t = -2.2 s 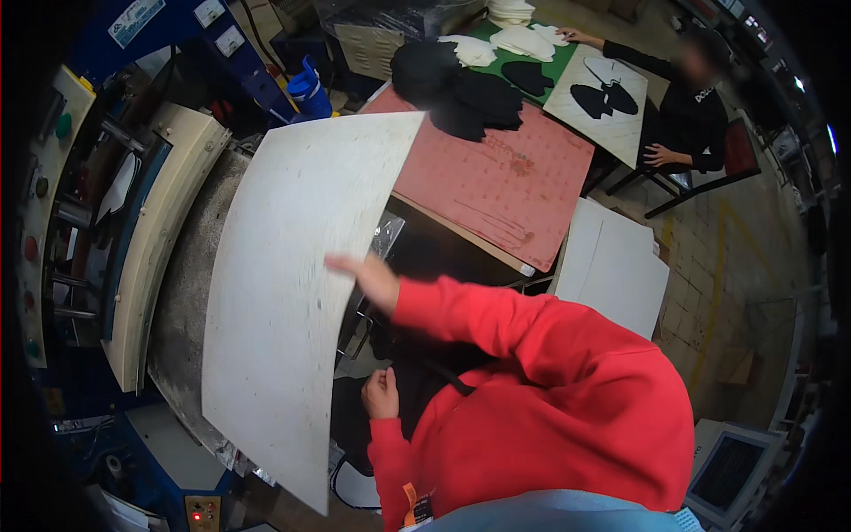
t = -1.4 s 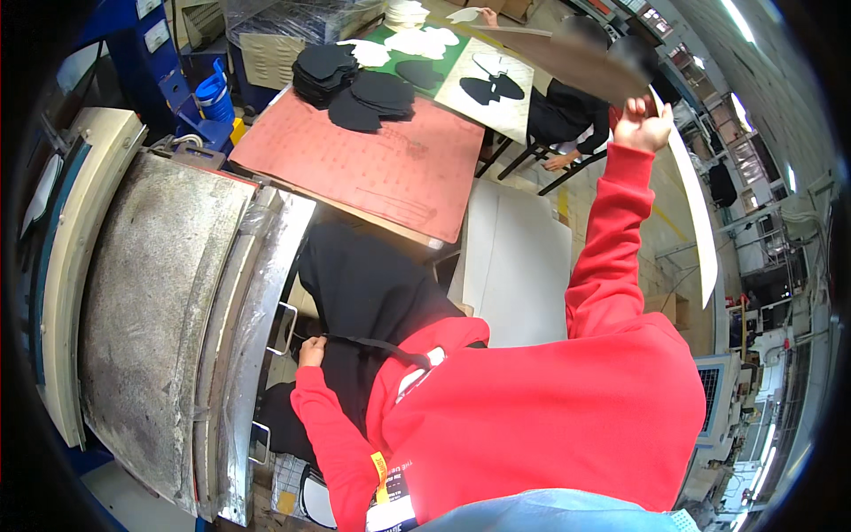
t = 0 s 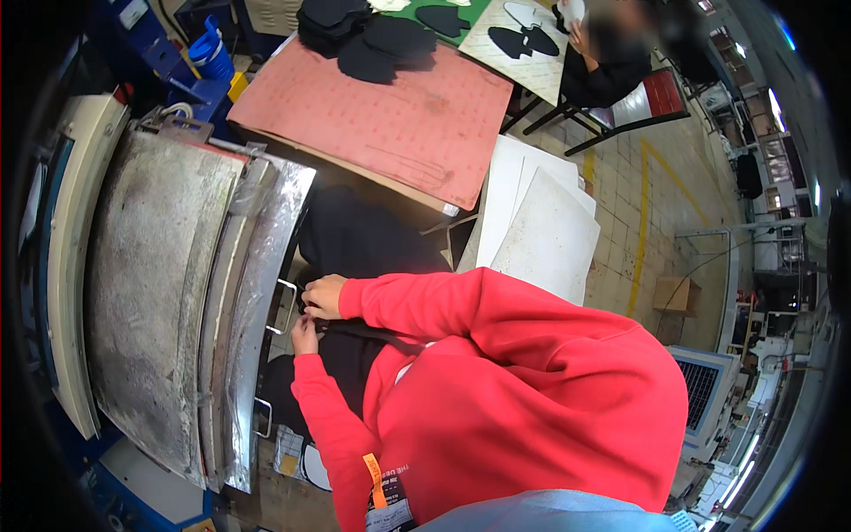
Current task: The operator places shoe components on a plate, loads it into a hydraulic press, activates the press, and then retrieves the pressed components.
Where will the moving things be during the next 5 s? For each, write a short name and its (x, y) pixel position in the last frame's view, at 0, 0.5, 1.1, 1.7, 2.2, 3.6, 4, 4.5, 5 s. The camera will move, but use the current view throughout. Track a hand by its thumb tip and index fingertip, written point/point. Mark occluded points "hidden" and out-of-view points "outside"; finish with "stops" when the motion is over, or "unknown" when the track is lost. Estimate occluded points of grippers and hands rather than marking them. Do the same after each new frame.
left hand: (310, 313)/(312, 313) (309, 316)/(311, 316) (315, 322)/(316, 317) (311, 326)/(314, 328) (309, 325)/(314, 326) (310, 315)/(314, 313) (313, 319)/(313, 314) (310, 313)/(310, 309) (341, 298)/(321, 290)
right hand: (312, 312)/(316, 303) (315, 317)/(317, 307) (320, 311)/(318, 308) (319, 301)/(323, 300) (317, 302)/(320, 303) (313, 305)/(306, 295) (312, 313)/(314, 305) (296, 296)/(306, 300) (280, 205)/(269, 240)

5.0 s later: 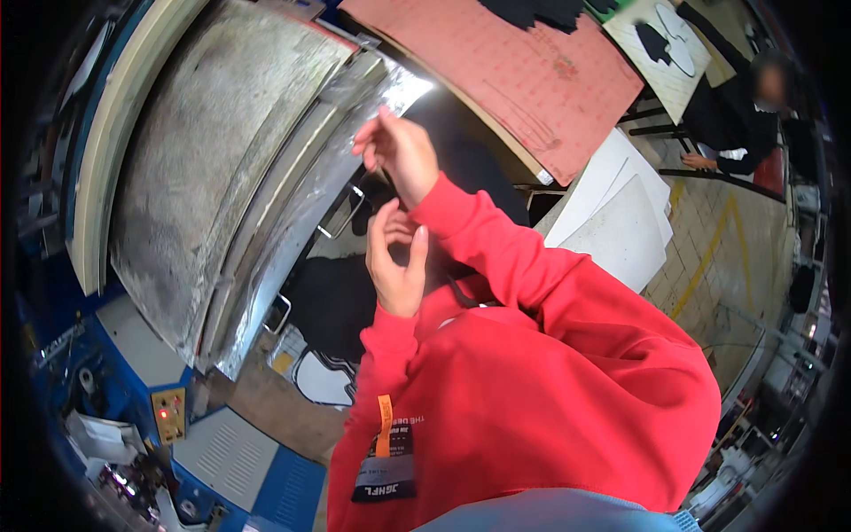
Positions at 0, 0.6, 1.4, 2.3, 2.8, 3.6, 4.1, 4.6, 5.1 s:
left hand: (418, 229)/(400, 212) (459, 269)/(450, 265) (471, 280)/(445, 231) (467, 292)/(438, 238) (468, 294)/(441, 244) (466, 292)/(438, 244) (467, 294)/(441, 244) (459, 279)/(449, 252) (467, 277)/(464, 251)
right hand: (388, 108)/(361, 140) (425, 59)/(381, 96) (495, 65)/(397, 128) (492, 74)/(396, 145) (488, 82)/(399, 153) (484, 82)/(396, 153) (487, 82)/(396, 150) (480, 69)/(420, 137) (488, 77)/(421, 136)

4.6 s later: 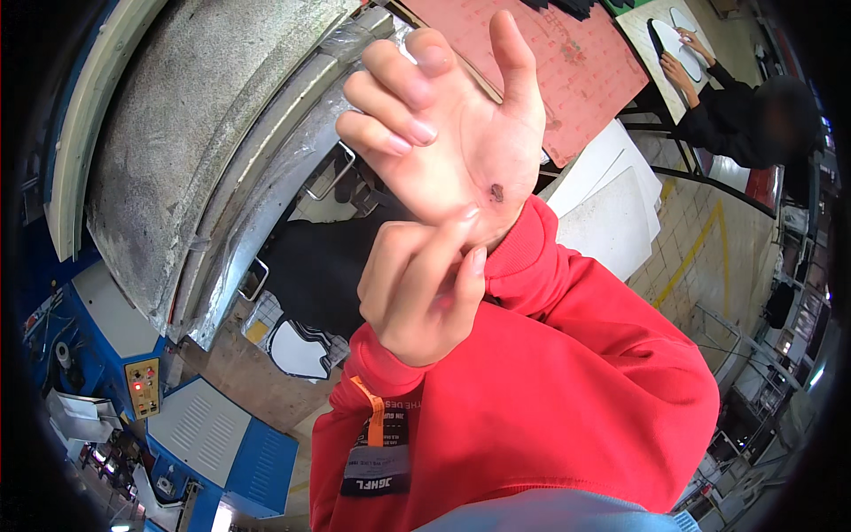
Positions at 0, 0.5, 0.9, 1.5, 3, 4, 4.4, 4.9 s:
beige board with green print: (668, 51) (668, 51) (668, 51) (668, 51) (610, 62) (575, 93) (583, 96) (588, 98)
white-on-black shoe component: (665, 40) (665, 40) (665, 40) (665, 40) (595, 47) (550, 85) (554, 101) (561, 103)
white-on-black shoe component: (689, 64) (689, 64) (689, 64) (689, 64) (647, 75) (613, 106) (616, 110) (626, 108)
white-on-black shoe component: (683, 24) (683, 24) (683, 24) (683, 24) (661, 38) (630, 57) stops
left hand: (467, 243)/(463, 210) (475, 242)/(479, 210) (483, 238)/(492, 210) (468, 236)/(494, 216) (406, 121)/(397, 135) (464, 71)/(461, 47) (482, 66)/(473, 60) (512, 72)/(499, 72)
right hand: (517, 21)/(454, 69) (522, 30)/(456, 68) (532, 32)/(460, 76) (521, 20)/(447, 55) (553, 89)/(554, 112) (602, 170)/(601, 171) (616, 174)/(608, 175) (627, 172)/(626, 173)

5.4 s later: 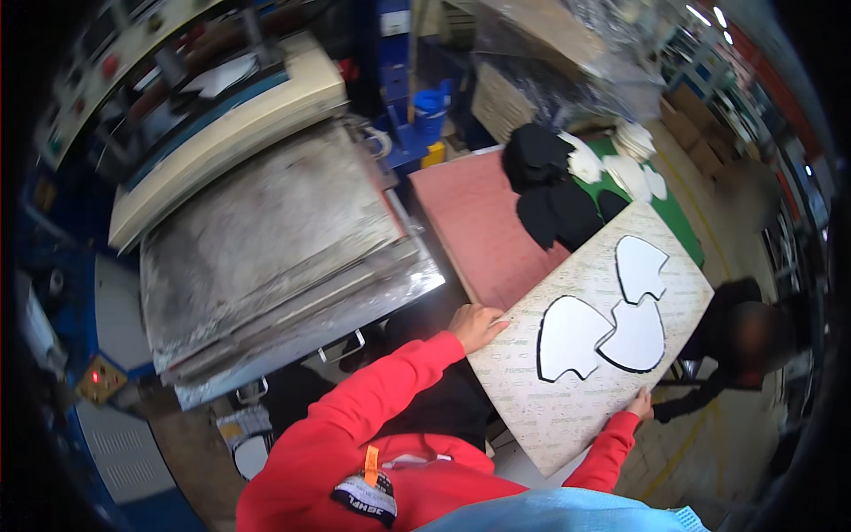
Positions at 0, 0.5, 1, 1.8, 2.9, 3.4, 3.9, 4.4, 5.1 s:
beige board with green print: (592, 335) (553, 337) (433, 335) (305, 302) (308, 286) stops
white-on-black shoe component: (570, 338) (514, 385) (387, 400) (212, 326) (193, 300) (189, 304) (184, 303) (185, 297) (185, 294)
white-on-black shoe component: (634, 335) (612, 333) (466, 320) (311, 308) (279, 306) stops
white-on-black shoe component: (640, 267) (578, 223) (400, 234) (326, 215) stops
left hand: (508, 323)/(501, 319) (391, 450)/(384, 440) (299, 464)/(293, 468) (203, 449)/(189, 444) (223, 335)/(185, 326) (222, 337)/(188, 333) (218, 335)/(184, 331) (206, 329)/(178, 329) (295, 363)/(237, 347)
right hand: (644, 385)/(643, 385) (655, 365)/(648, 358) (556, 335)/(554, 328) (328, 389)/(327, 394) (243, 353)/(244, 339) (212, 308)/(208, 296) (195, 332)/(186, 320) (355, 298)/(364, 284) (367, 304)/(375, 286)

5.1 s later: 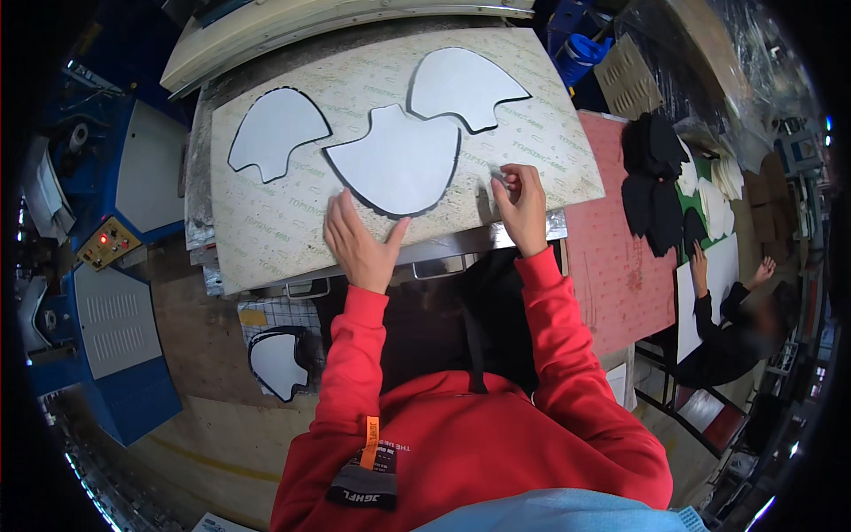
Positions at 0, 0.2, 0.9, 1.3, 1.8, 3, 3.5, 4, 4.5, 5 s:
beige board with green print: (399, 153) (399, 153) (399, 153) (399, 153) (399, 153) (399, 153) (389, 144) (381, 139) (384, 130) (388, 137)
white-on-black shoe component: (396, 162) (396, 162) (396, 162) (396, 162) (396, 162) (396, 162) (398, 157) (396, 154) (391, 146) (390, 147)
white-on-black shoe component: (464, 86) (464, 86) (492, 86) stops
left hand: (406, 220)/(348, 191) (388, 197)/(337, 177) (451, 79)/(430, 57) (452, 110)/(445, 66) (447, 107)/(443, 76) (292, 168)/(246, 161) (239, 287)/(228, 288) (226, 259)/(212, 259) (229, 251)/(212, 252) (225, 245)/(212, 252)
right hand: (499, 181)/(510, 168) (501, 181)/(510, 169) (530, 142)/(525, 136) (518, 102)/(517, 93) (498, 109)/(497, 95) (570, 231)/(567, 225) (600, 179)/(599, 169) (595, 184)/(593, 169) stops

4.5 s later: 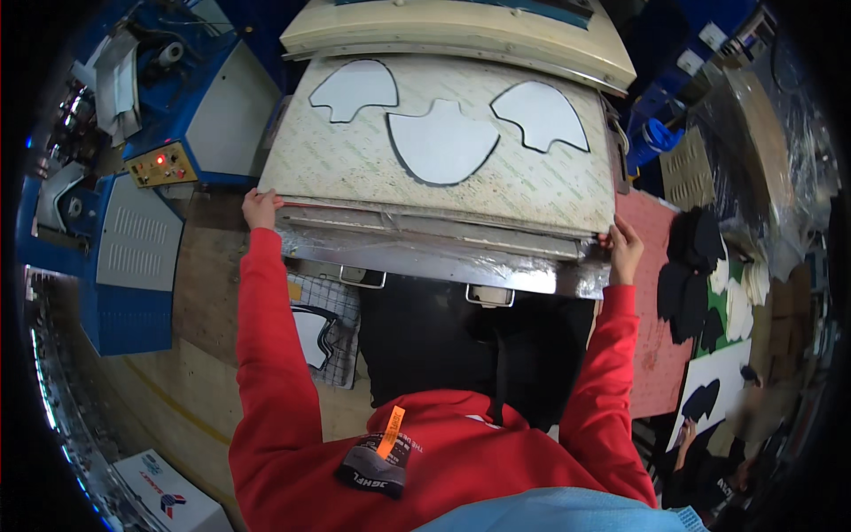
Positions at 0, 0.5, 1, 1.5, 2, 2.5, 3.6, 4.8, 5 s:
beige board with green print: (443, 137) (444, 141) (445, 140) (450, 145) (446, 138) (448, 137) (444, 93) hidden hidden
white-on-black shoe component: (443, 144) (441, 144) (441, 143) (439, 141) (438, 147) (434, 137) (440, 81) hidden hidden
sliding metal press tray with handles: (443, 170) (443, 170) (443, 170) (443, 170) (442, 171) (447, 168) (443, 144) (425, 170) (418, 189)
left hand: (273, 190)/(258, 187) (273, 184)/(258, 187) (269, 182)/(260, 186) (363, 274)/(359, 272) (373, 274)/(370, 276) (376, 264)/(371, 267) (396, 231)/(386, 201) (411, 211)/(390, 170) (410, 208)/(389, 167)
right hand: (612, 227)/(613, 215) (616, 227)/(616, 215) (617, 227)/(615, 221) (485, 297)/(488, 293) (467, 296)/(475, 299) (466, 283)/(475, 287) (690, 30)/outside outside (598, 170)/(608, 128)

